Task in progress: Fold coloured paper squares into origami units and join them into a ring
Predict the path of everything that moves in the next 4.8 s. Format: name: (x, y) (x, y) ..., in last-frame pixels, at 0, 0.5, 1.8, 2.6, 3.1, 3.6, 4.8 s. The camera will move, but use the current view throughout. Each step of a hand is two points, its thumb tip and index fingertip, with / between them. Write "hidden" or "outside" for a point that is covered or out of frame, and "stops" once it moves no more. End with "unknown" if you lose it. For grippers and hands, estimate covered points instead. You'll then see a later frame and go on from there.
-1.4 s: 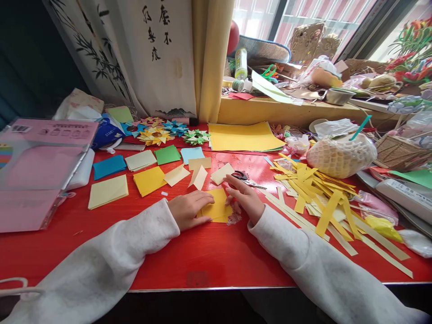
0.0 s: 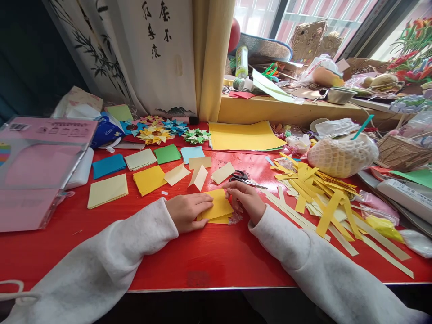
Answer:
yellow paper square: (217, 204) (217, 205) (221, 198) (217, 199) (215, 196) stops
left hand: (207, 218)/(215, 207) (211, 222)/(215, 209) (200, 203)/(217, 198) (214, 213)/(220, 212) (208, 193)/(208, 194) (214, 200)/(212, 184) (212, 197)/(211, 187)
right hand: (229, 189)/(225, 188) (228, 189)/(225, 188) (231, 183)/(222, 192) (227, 190)/(222, 185) (225, 193)/(214, 187) (223, 195)/(220, 185) (223, 195)/(220, 193)

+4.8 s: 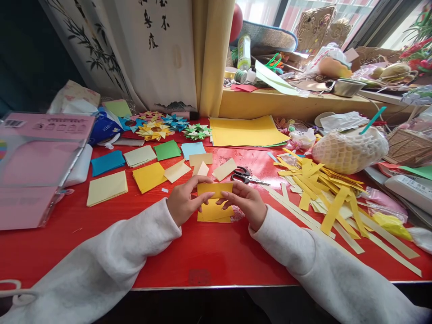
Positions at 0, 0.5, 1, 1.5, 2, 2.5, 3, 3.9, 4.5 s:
yellow paper square: (215, 191) (214, 192) (213, 193) (211, 202) (211, 209) (212, 221) (198, 193) (214, 198) (215, 225)
left hand: (214, 194)/(212, 184) (214, 194)/(212, 185) (213, 194)/(211, 187) (214, 196)/(211, 198) (214, 193)/(212, 197) (218, 199)/(215, 202) (196, 172)/(194, 175) (212, 186)/(211, 187) (221, 203)/(216, 206)
right hand: (225, 192)/(222, 191) (224, 194)/(221, 190) (223, 196)/(221, 192) (223, 196)/(225, 185) (219, 198)/(219, 191) (218, 203)/(218, 210) (212, 217)/(215, 224) (219, 201)/(217, 206) (213, 211)/(216, 224)

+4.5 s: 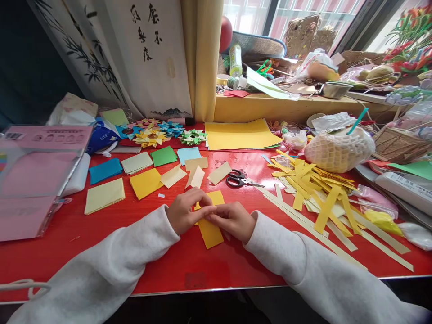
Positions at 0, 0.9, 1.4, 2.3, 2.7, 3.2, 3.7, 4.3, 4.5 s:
yellow paper square: (209, 229) (205, 175) stops
yellow paper square: (214, 199) (214, 199) (210, 207) (205, 199) (208, 197) (208, 200) (207, 203) stops
left hand: (214, 206)/(210, 209) (197, 187)/(198, 170) (210, 220)/(210, 193) (194, 192)/(195, 194) (203, 207)/(209, 205) (205, 203)/(212, 199) (206, 201)/(206, 186) (206, 203)/(212, 190) (207, 203)/(214, 190)
right hand: (207, 215)/(211, 227) (210, 205)/(211, 217) (227, 182)/(224, 194) (217, 191)/(214, 195) (219, 191)/(215, 193) (218, 195)/(213, 195) (217, 196)/(213, 197) (217, 198)/(208, 196) (216, 198)/(207, 196)

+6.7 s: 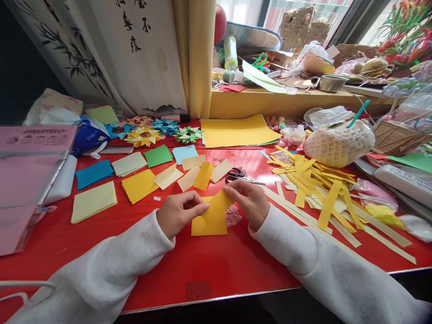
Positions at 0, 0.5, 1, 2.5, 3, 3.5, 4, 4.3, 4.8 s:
yellow paper square: (217, 207) (233, 182) stops
yellow paper square: (208, 224) (208, 224) (206, 223) (211, 201) (211, 201) (207, 215) (208, 221) stops
left hand: (210, 206)/(203, 212) (207, 220)/(205, 203) (204, 222)/(202, 207) (201, 207)/(216, 196) (200, 210)/(216, 197) (207, 205)/(209, 194) (208, 203)/(208, 199) stops
right hand: (227, 187)/(225, 192) (244, 167)/(246, 156) (230, 187)/(225, 184) (218, 202)/(210, 196) (220, 201)/(214, 198) (215, 203)/(206, 204) (212, 206)/(207, 212) (213, 205)/(207, 213) (214, 204)/(209, 215)

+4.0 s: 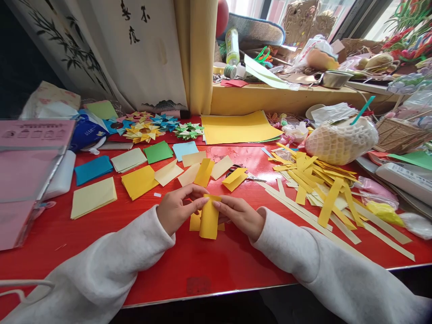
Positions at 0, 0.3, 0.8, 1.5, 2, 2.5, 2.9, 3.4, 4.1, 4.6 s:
yellow paper square: (209, 217) (210, 219) (210, 219) (211, 218) (207, 216) (210, 215) (211, 216) (209, 213) (208, 209) (207, 209)
right hand: (213, 203)/(208, 209) (213, 201)/(208, 209) (215, 200)/(210, 212) (216, 198)/(214, 213) (212, 210)/(206, 211) (213, 206)/(227, 216) (214, 205)/(228, 217) (213, 207)/(217, 216) (210, 215)/(207, 212) (212, 211)/(208, 215)

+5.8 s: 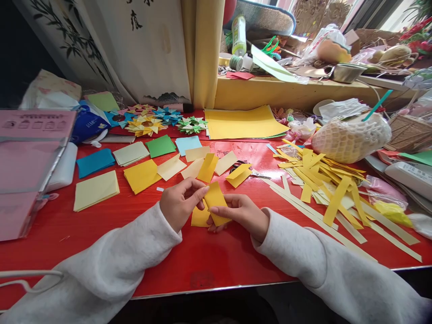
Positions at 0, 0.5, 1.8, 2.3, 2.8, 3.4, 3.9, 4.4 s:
yellow paper square: (217, 204) (217, 205) (215, 191) (186, 171) (214, 198) (221, 184) (229, 162) (222, 157)
yellow paper square: (200, 216) (200, 216) (200, 216) (200, 216) (200, 216) (200, 216) (218, 215) (212, 196)
left hand: (209, 190)/(206, 192) (210, 191)/(208, 193) (218, 199)/(212, 199) (194, 174)/(192, 186) (208, 194)/(202, 209) (193, 182)/(196, 188) (215, 229)/(219, 209) (195, 201)/(208, 194)
right hand: (213, 210)/(209, 210) (214, 208)/(208, 210) (215, 210)/(210, 213) (213, 217)/(215, 222) (212, 216)/(215, 220) (222, 192)/(219, 205) (230, 184)/(221, 168) (234, 178)/(225, 188)

